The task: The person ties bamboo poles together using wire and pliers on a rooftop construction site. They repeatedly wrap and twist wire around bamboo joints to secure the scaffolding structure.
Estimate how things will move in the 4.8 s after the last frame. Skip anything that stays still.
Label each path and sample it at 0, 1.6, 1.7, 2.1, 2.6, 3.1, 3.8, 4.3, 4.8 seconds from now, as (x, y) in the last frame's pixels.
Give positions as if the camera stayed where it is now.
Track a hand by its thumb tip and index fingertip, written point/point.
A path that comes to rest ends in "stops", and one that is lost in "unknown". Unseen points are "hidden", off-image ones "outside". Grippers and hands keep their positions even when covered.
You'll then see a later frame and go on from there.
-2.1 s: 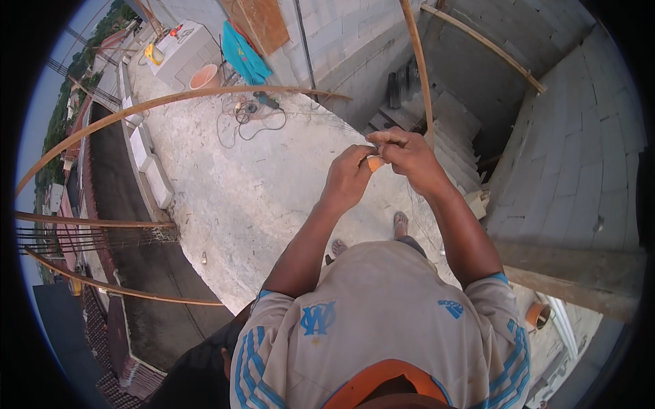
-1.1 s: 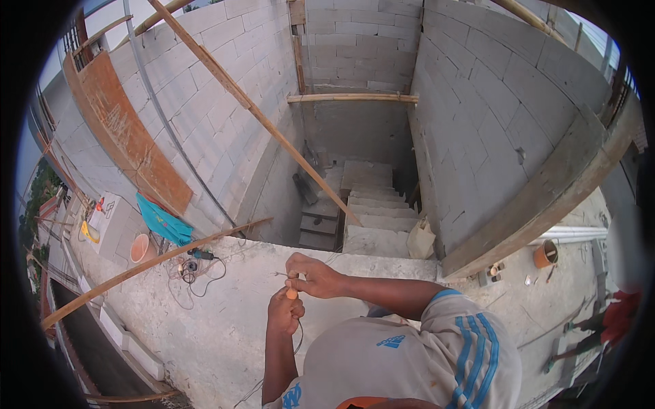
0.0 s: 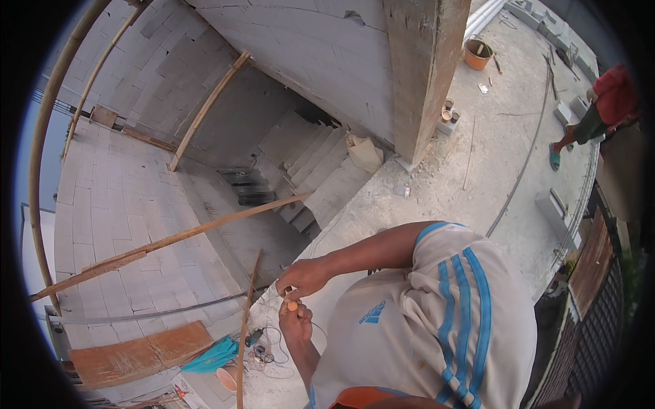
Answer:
thin dark tie wire: (305, 319) (292, 244) (290, 245) (307, 239) (305, 235) (261, 232) (293, 264) (272, 200) (269, 196)
left hand: (289, 299)/(292, 299) (294, 248)/(299, 244) (292, 249)/(298, 246) (315, 243)/(317, 238) (307, 244)/(315, 241) (262, 236)/(273, 238) (280, 243)/(289, 249) (266, 214)/(273, 214) (273, 210)/(275, 207)
right hand: (291, 302)/(293, 295) (299, 234)/(301, 229) (298, 239)/(300, 233) (308, 235)/(302, 234) (302, 233)/(315, 235) (259, 231)/(264, 227) (283, 239)/(288, 236) (277, 204)/(275, 202) (268, 190)/(276, 195)

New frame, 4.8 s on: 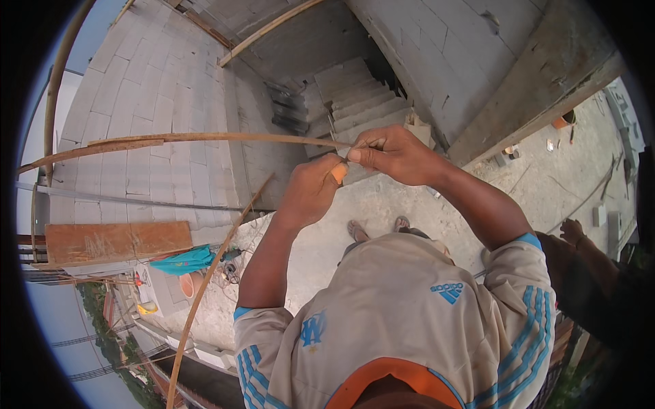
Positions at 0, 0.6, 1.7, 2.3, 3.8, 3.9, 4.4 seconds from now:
thin dark tie wire: (345, 156) (359, 173) (355, 160) (355, 162) (358, 112) (355, 104) (350, 32)
left hand: (340, 171)/(342, 168) (337, 191)/(347, 178) (338, 178)/(348, 169) (340, 178)/(352, 171) (329, 142)/(327, 145) (315, 128)/(314, 135) (263, 89)/(267, 90)
right hand: (351, 153)/(353, 159) (371, 160)/(373, 160) (365, 168)/(365, 153) (370, 167)/(368, 158) (402, 114)/(408, 114) (405, 91)/(410, 92) (384, 20)/(395, 19)

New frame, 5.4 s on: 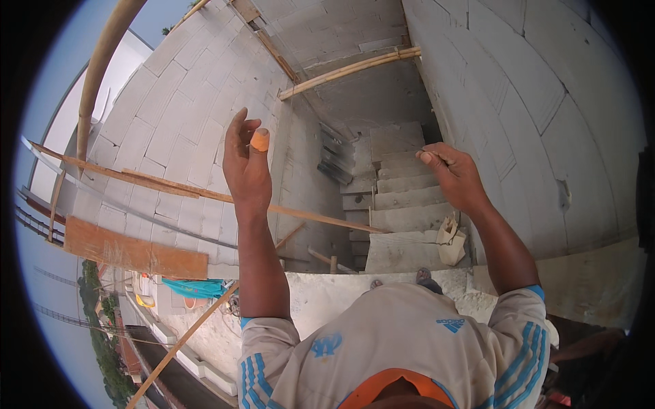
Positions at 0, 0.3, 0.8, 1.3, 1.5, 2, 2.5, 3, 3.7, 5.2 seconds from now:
thin dark tie wire: (418, 153) (367, 153) (404, 153) (348, 219) (370, 208) (397, 177) (443, 140) outside hidden hidden
left hand: (279, 129)/(260, 108) (327, 138)/(335, 121) (360, 224)/(362, 223) (333, 226)/(335, 222) (353, 206)/(355, 204) (344, 180)/(351, 177) (352, 153)/(354, 151) (282, 20)/outside unknown
right hand: (422, 157)/(419, 159) (394, 166)/(391, 166) (422, 86)/(409, 88) (398, 182)/(408, 157) (375, 212)/(373, 203) (411, 179)/(401, 173) (448, 148)/(435, 144) (516, 5)/outside unknown

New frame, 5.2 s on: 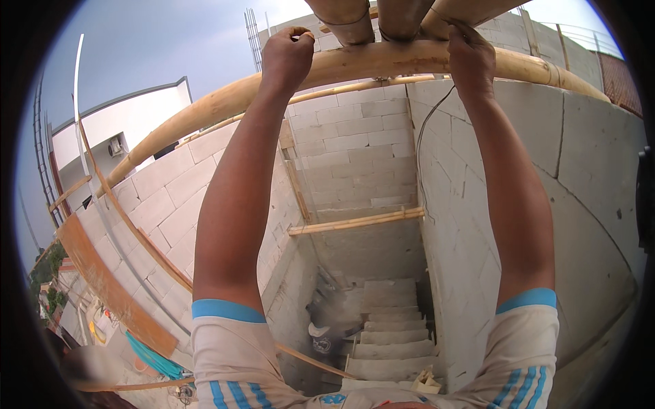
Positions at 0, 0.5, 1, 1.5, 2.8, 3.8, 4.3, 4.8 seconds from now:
thin dark tie wire: (450, 90) (458, 106) (480, 192) (452, 161) (383, 288) (360, 346) (358, 357) (378, 346)
left hand: (314, 35)/(309, 35) (301, 12)/(288, 4) outside outside (368, 218)/(368, 210) (350, 350)/(350, 353) (346, 355)/(350, 351) (354, 349)/(359, 346)
right hand: (451, 25)/(446, 20) (474, 59)/(467, 54) (488, 208)/(483, 199) (461, 174)/(453, 167) (390, 312)/(386, 301) (367, 351)/(371, 349) (366, 356)/(366, 362) (387, 343)/(388, 346)

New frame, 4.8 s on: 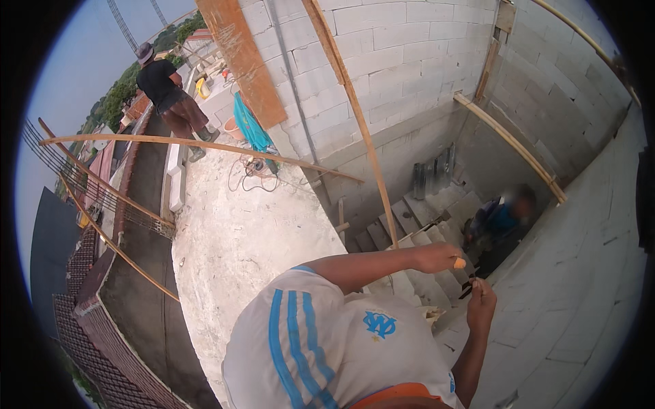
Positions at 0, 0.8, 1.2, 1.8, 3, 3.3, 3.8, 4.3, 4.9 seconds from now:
thin dark tie wire: (469, 275) (434, 263) (375, 258) (293, 273) (232, 295) (222, 297) (236, 286) (239, 288) (234, 285)
left hand: (453, 259)/(457, 259) (412, 249)/(413, 251) (351, 249)/(354, 250) (278, 270)/(279, 271) (234, 303)/(240, 303) (220, 303)/(228, 302) (235, 293)/(243, 294) (237, 293)/(245, 298) (230, 288)/(237, 296)
right hand: (476, 282)/(472, 283) (458, 280)/(452, 284) (397, 270)/(399, 273) (322, 277)/(330, 277) outside (209, 269)/(193, 252) (247, 277)/(241, 270) (254, 282)/(255, 278) (251, 277)/(258, 277)

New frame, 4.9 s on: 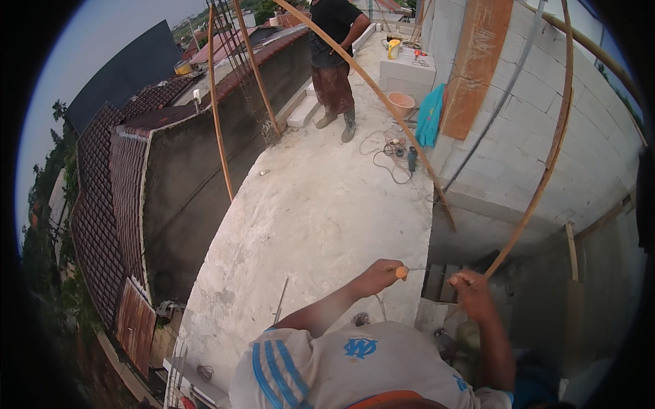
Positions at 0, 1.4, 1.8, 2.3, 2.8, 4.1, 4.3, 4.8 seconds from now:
thin dark tie wire: (414, 270) (474, 344) (505, 385) hidden hidden hidden hidden hidden
left hand: (407, 271)/(400, 280) (444, 338)/(438, 341) (486, 387)/(484, 390) (550, 407)/(559, 405) unknown
right hand: (452, 280)/(450, 282) (492, 361)/(489, 359) (530, 395)/(540, 394) unknown

